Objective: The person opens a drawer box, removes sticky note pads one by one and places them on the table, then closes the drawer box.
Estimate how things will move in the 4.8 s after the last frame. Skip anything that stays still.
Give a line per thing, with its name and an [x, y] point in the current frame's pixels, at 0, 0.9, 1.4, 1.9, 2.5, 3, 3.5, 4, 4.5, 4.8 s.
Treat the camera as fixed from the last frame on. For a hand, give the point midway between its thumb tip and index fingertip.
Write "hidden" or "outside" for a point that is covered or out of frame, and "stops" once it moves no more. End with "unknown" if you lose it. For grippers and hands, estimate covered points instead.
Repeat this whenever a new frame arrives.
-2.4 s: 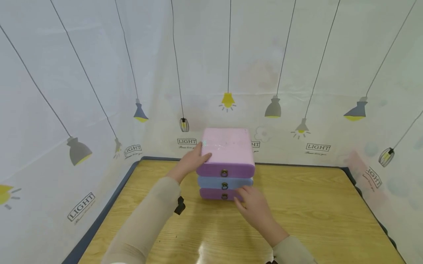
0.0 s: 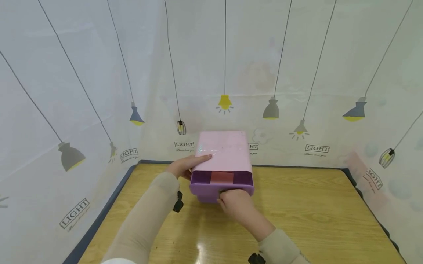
purple top drawer: [221, 184] [222, 195] stops
pink sticky note pad: [222, 177] [222, 177] [222, 177] [222, 177] [222, 177] [214, 197] [215, 196] [218, 195] [226, 185] [242, 173]
right hand: [222, 200] [222, 216] [218, 220] [225, 193] [223, 186] [222, 188] [221, 186] [223, 192] [231, 181] [247, 169]

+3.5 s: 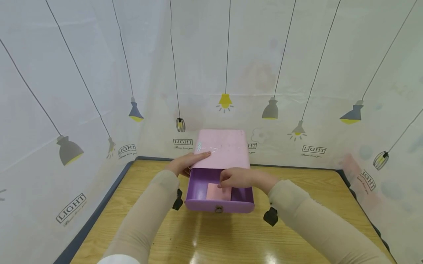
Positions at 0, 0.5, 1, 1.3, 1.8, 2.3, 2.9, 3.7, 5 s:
pink sticky note pad: [219, 192] [221, 192] [233, 183] [250, 171] [271, 176] [273, 184] [270, 189] stops
right hand: [220, 184] [222, 189] [230, 180] [246, 167] [269, 166] [272, 180] [270, 187] [272, 189] [259, 195]

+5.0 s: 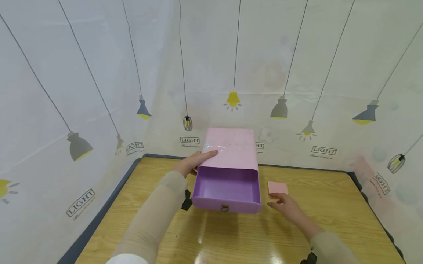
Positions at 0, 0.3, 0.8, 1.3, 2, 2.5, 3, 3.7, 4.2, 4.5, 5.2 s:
purple top drawer: [227, 192] [227, 192] [227, 192] [226, 192] [227, 187] [227, 179] [227, 175] [228, 170] stops
left hand: [213, 153] [213, 153] [213, 154] [214, 154] [213, 153] [212, 153] [212, 152] [210, 146] [224, 151] [223, 154] [227, 153]
right hand: [266, 195] [263, 200] [256, 206] [256, 206] [254, 194] [254, 184] [253, 179] [254, 173] [253, 175] [250, 179] [226, 191]

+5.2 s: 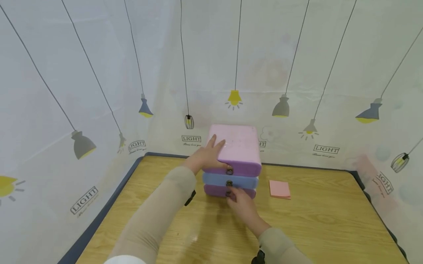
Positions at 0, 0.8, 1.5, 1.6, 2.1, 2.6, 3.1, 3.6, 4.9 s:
light blue drawer: [230, 181] [230, 180] [230, 182] [230, 183] [229, 189] [229, 193] [228, 196] [229, 200] [229, 201]
left hand: [228, 152] [221, 150] stops
right hand: [227, 189] [228, 188] [227, 192] [227, 193] [227, 202] [226, 211] [227, 221] [228, 231] [233, 195]

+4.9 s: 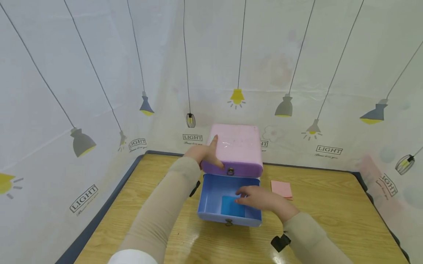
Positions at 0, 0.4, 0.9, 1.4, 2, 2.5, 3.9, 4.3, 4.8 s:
blue sticky note pad: [233, 207] [233, 207] [232, 208] [234, 208] [255, 200] [285, 196] [304, 199] [302, 193] [300, 192]
right hand: [235, 195] [235, 195] [236, 198] [238, 207] [254, 192] [283, 190] [302, 197] [300, 194] [298, 192]

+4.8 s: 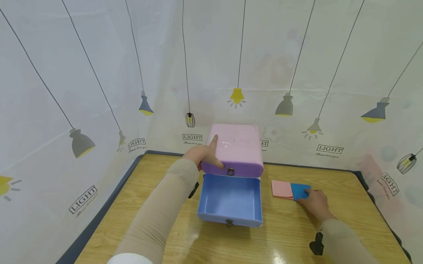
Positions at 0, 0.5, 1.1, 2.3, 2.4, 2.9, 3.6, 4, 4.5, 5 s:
light blue drawer: [230, 202] [230, 202] [230, 202] [232, 200] [232, 199] [230, 190] [231, 182] stops
right hand: [299, 192] [292, 192] [268, 203] [258, 222] [258, 218] [254, 203] [254, 188] [253, 188] [232, 200] [228, 197]

